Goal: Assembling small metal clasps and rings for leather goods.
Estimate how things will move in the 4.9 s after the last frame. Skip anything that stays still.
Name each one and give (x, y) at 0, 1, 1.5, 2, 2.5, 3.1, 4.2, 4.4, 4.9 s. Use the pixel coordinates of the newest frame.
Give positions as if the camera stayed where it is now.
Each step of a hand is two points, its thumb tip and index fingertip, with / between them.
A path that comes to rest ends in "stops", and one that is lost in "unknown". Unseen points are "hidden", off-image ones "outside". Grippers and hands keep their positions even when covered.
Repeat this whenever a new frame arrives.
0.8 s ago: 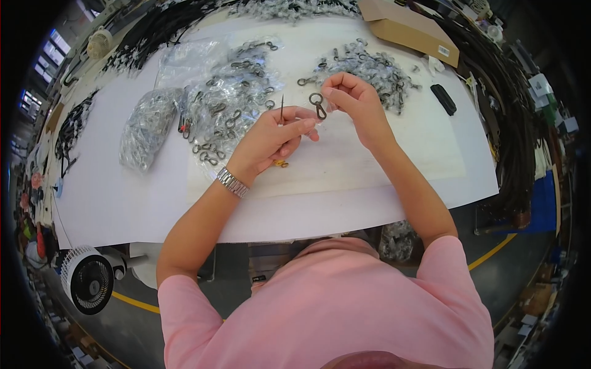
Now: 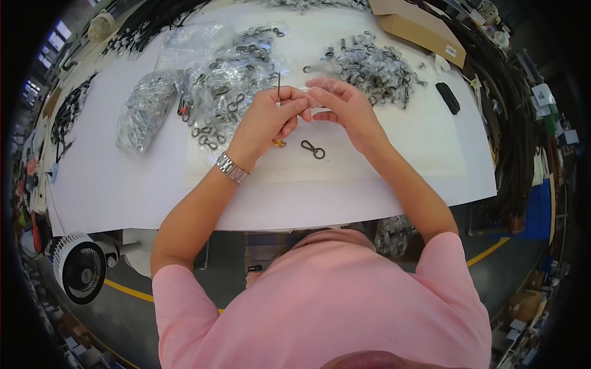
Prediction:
dark metal swivel clasp: (313, 149) (317, 151) (321, 119) (309, 95) (318, 103) (314, 91) (305, 105) (309, 113) (303, 117)
small clear plastic sleeve: (309, 101) (322, 94) (322, 100) (321, 102) (329, 92) (316, 91) (295, 96) (295, 99) (291, 110)
thin pointed tool with yellow end: (279, 98) (309, 156) (290, 111) (283, 99) (284, 103) (280, 100) (278, 102) (275, 107) (271, 105)
left hand: (307, 101)/(311, 104) (310, 153)/(317, 147) (319, 111)/(312, 110) (302, 102)/(295, 104) (314, 111)/(306, 116) (309, 99)/(304, 105) (305, 102)/(305, 102) (304, 105)/(304, 104) (299, 111)/(302, 116)
right hand: (319, 87)/(312, 86) (335, 82)/(326, 83) (328, 87)/(321, 90) (332, 84)/(324, 91) (342, 77)/(336, 88) (322, 92)/(310, 86) (308, 111)/(308, 118) (313, 110)/(309, 121) (309, 114)/(302, 125)

